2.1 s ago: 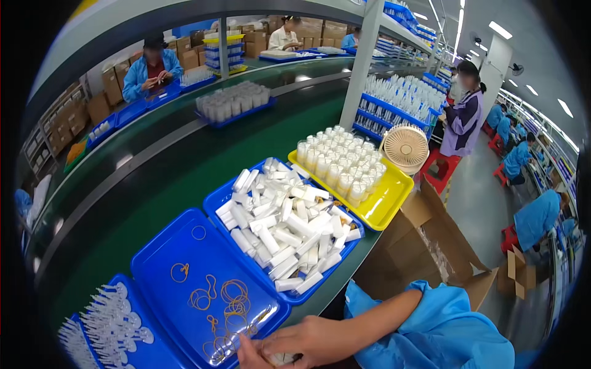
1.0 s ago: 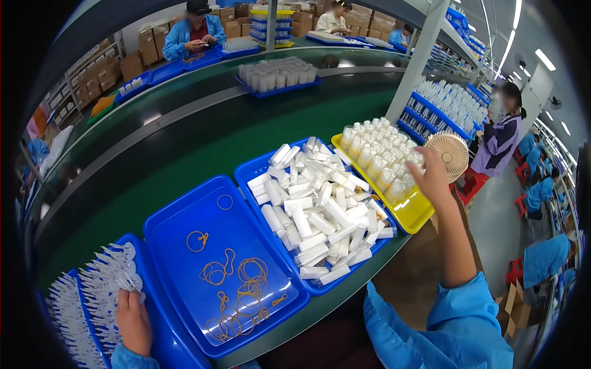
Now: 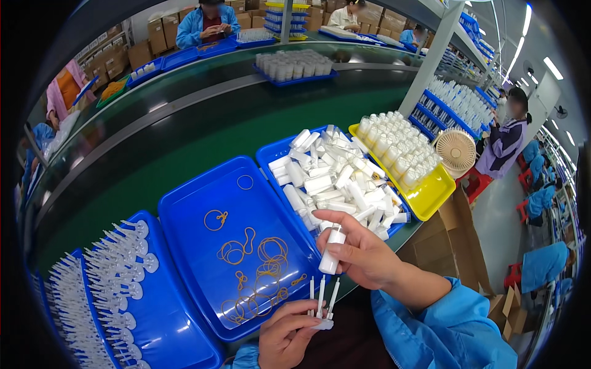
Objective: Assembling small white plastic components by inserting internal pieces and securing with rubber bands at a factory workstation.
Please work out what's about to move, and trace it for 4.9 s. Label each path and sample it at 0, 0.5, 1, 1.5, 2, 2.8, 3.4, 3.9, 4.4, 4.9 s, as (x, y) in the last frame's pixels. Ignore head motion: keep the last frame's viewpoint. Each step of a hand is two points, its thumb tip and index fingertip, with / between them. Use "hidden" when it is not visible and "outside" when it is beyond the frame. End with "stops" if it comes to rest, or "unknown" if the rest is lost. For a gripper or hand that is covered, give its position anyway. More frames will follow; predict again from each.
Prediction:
white pronged plastic base: (322, 311) (322, 303) (325, 302) (321, 302) (319, 300) (323, 299) (327, 300) (330, 305) (325, 302) (318, 298)
white plastic tube: (331, 251) (338, 265) (341, 270) (336, 286) (331, 284) (333, 284) (339, 289) (343, 295) (340, 294) (338, 287)
white plastic tube: hidden hidden hidden hidden hidden (330, 233) (335, 247) (342, 268) (333, 285) (329, 279)
left hand: (319, 323)/(318, 319) (317, 317)/(319, 312) (322, 312)/(316, 304) (322, 310)/(314, 300) (318, 306)/(311, 294) (322, 312)/(323, 307) (324, 312)/(329, 309) (334, 321)/(338, 313) (330, 311)/(316, 303) (317, 306)/(309, 287)
right hand: (331, 246)/(317, 215) (338, 255)/(339, 251) (341, 259)/(342, 253) (336, 277)/(334, 273) (329, 275)/(328, 272) (333, 224)/(317, 197) (335, 233)/(316, 228) (341, 256)/(339, 255) (331, 274)/(328, 271) (332, 259)/(323, 269)

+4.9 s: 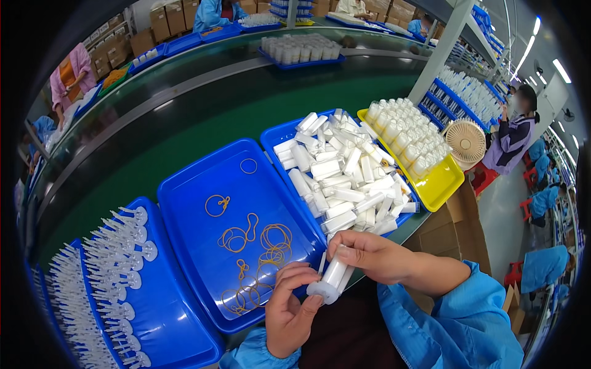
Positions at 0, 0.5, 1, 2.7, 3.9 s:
white pronged plastic base: (323, 290) (322, 284) (318, 283) (327, 302) (312, 298)
white plastic tube: (335, 269) (332, 265) (330, 266) (319, 278) hidden
white plastic tube: hidden hidden hidden (335, 244) (313, 274)
left hand: (322, 298)/(314, 277) (306, 290)/(308, 266) (318, 290)/(309, 271) (330, 314)/(327, 307) (321, 306)/(304, 301)
right hand: (339, 248)/(329, 258) (337, 244)/(326, 252) (337, 245)/(327, 254) (334, 236)/(323, 231) (350, 205)/(334, 189)

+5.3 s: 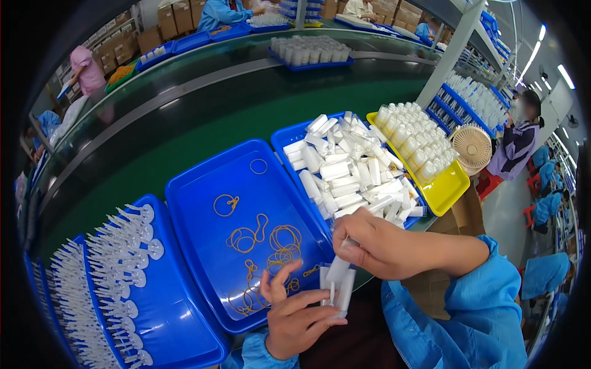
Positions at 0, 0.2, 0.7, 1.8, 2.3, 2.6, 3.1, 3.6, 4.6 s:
white pronged plastic base: (333, 306) (338, 310) (339, 318) (306, 301) (301, 321) (283, 327) (256, 312) (285, 364) (341, 328)
white plastic tube: (340, 265) (344, 272) (342, 285) (306, 280) hidden hidden hidden hidden hidden
orange rubber band: (260, 228) (260, 228) (260, 228) (260, 228) (260, 228) (260, 228) (258, 237) (342, 315) (324, 324)
left hand: (343, 322)/(334, 313) (346, 327)/(338, 318) (347, 328)/(334, 323) (293, 283)/(310, 257) (315, 302)/(315, 282) (292, 313)/(290, 299) (265, 294)/(248, 290) outside/(321, 346) (327, 333)/(301, 294)
right hand: (340, 252)/(338, 244) (340, 252)/(340, 251) (334, 271)/(333, 265) (313, 305)/(278, 256) (310, 324)/(264, 298) (314, 342)/(241, 294) (265, 235)/(270, 229) (389, 283)/(385, 303) (330, 327)/(316, 314)

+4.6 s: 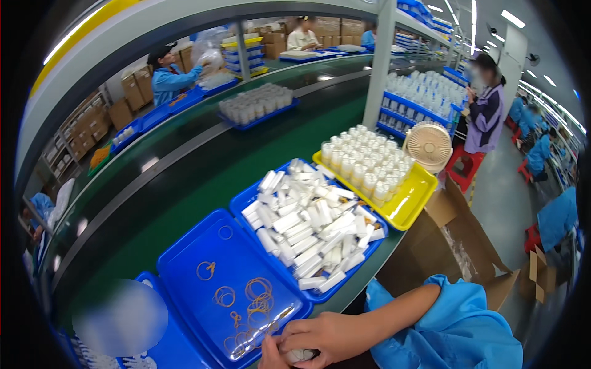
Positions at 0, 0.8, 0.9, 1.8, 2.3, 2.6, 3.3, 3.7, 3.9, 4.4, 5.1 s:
white pronged plastic base: (297, 356) (398, 198) (395, 198) (384, 204) stops
white pronged plastic base: hidden hidden hidden (305, 334) (305, 327) (309, 336) (273, 340) (274, 339) (290, 338) (296, 338) (294, 357)
white plastic tube: hidden hidden hidden (307, 278) (311, 289) (315, 321) (275, 321) (279, 321) (299, 320) (311, 328) (313, 350)
white plastic tube: hidden hidden hidden hidden hidden hidden (289, 221) (287, 221) (287, 268) (298, 299) (299, 342)
left hand: (309, 361)/(273, 332) (151, 361)/(139, 352) (147, 364)/(140, 358) (313, 347)/(306, 341) (310, 339)/(311, 337) (317, 347)/(314, 344) (282, 347)/(268, 339) (284, 347)/(272, 338) (300, 346)/(293, 341) (300, 349)/(299, 345) (306, 361)/(285, 351)
right hand: (298, 357)/(281, 347) (393, 206)/(401, 184) (392, 205)/(401, 181) (301, 279)/(290, 244) (308, 286)/(308, 276) (311, 314)/(311, 311) (299, 226)/(290, 215) (298, 223)/(286, 217) (293, 260)/(276, 260) (311, 304)/(285, 304) (309, 345)/(291, 335)

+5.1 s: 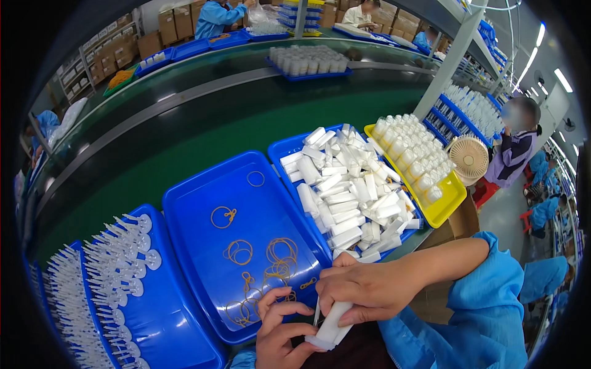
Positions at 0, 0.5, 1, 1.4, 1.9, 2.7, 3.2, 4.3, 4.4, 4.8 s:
white pronged plastic base: (319, 338) (288, 314) (317, 316) (321, 317) (329, 334) (300, 320) (327, 324) (327, 344) (327, 355) (291, 351)
white plastic tube: (343, 332) (309, 297) hidden hidden hidden hidden hidden hidden hidden hidden
white plastic tube: (333, 322) (295, 291) (331, 297) (337, 299) hidden hidden hidden hidden hidden hidden
white plastic tube: hidden (311, 150) (323, 251) (333, 260) (342, 317) (307, 298) (338, 301) hidden hidden hidden
white plastic tube: hidden hidden hidden hidden hidden (317, 155) (326, 255) (334, 322) (335, 334) hidden
left hand: (332, 343)/(310, 330) (294, 322)/(280, 309) (318, 325)/(317, 320) (322, 327)/(321, 321) (337, 337)/(322, 323) (311, 328)/(297, 320) (336, 335)/(326, 325) (334, 345)/(322, 341) (335, 351)/(311, 342) outside/(299, 296)
right hand: (344, 326)/(326, 312) (312, 159)/(311, 148) (316, 242)/(310, 240) (322, 252)/(318, 252) (334, 320)/(334, 316) (328, 167)/(320, 154) (336, 249)/(321, 246) (337, 313)/(320, 313) (339, 326)/(320, 329) (324, 359)/(301, 363)

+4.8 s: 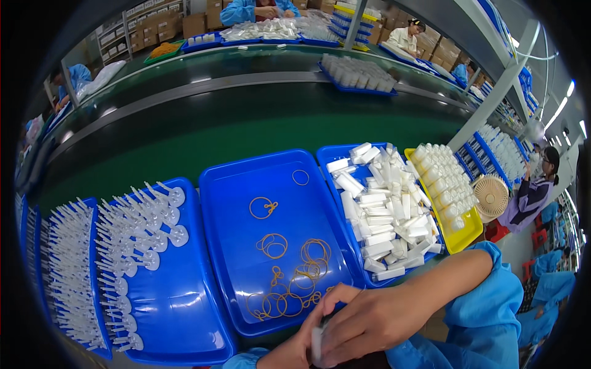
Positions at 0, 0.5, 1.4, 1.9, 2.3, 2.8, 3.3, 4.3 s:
white pronged plastic base: (319, 349) (310, 346) (342, 352) (348, 360) (356, 344) (491, 211) (460, 224) (474, 218)
white pronged plastic base: hidden hidden hidden hidden hidden hidden (134, 256) (363, 308)
orange rubber band: (316, 253) (309, 253) (367, 315) (365, 341) hidden hidden hidden hidden
left hand: outside/(330, 297) (326, 338)/(318, 324) (340, 343)/(318, 305) (338, 357)/(314, 326) (340, 346)/(323, 308) (158, 291)/(143, 267) (138, 271)/(136, 260) (360, 322)/(363, 316)
right hand: (353, 358)/(330, 361) (303, 248)/(302, 243) (413, 286)/(398, 294) (369, 338)/(334, 307) (339, 354)/(337, 337) (483, 213)/(494, 205) (465, 207)/(468, 203) (388, 248)/(377, 241)

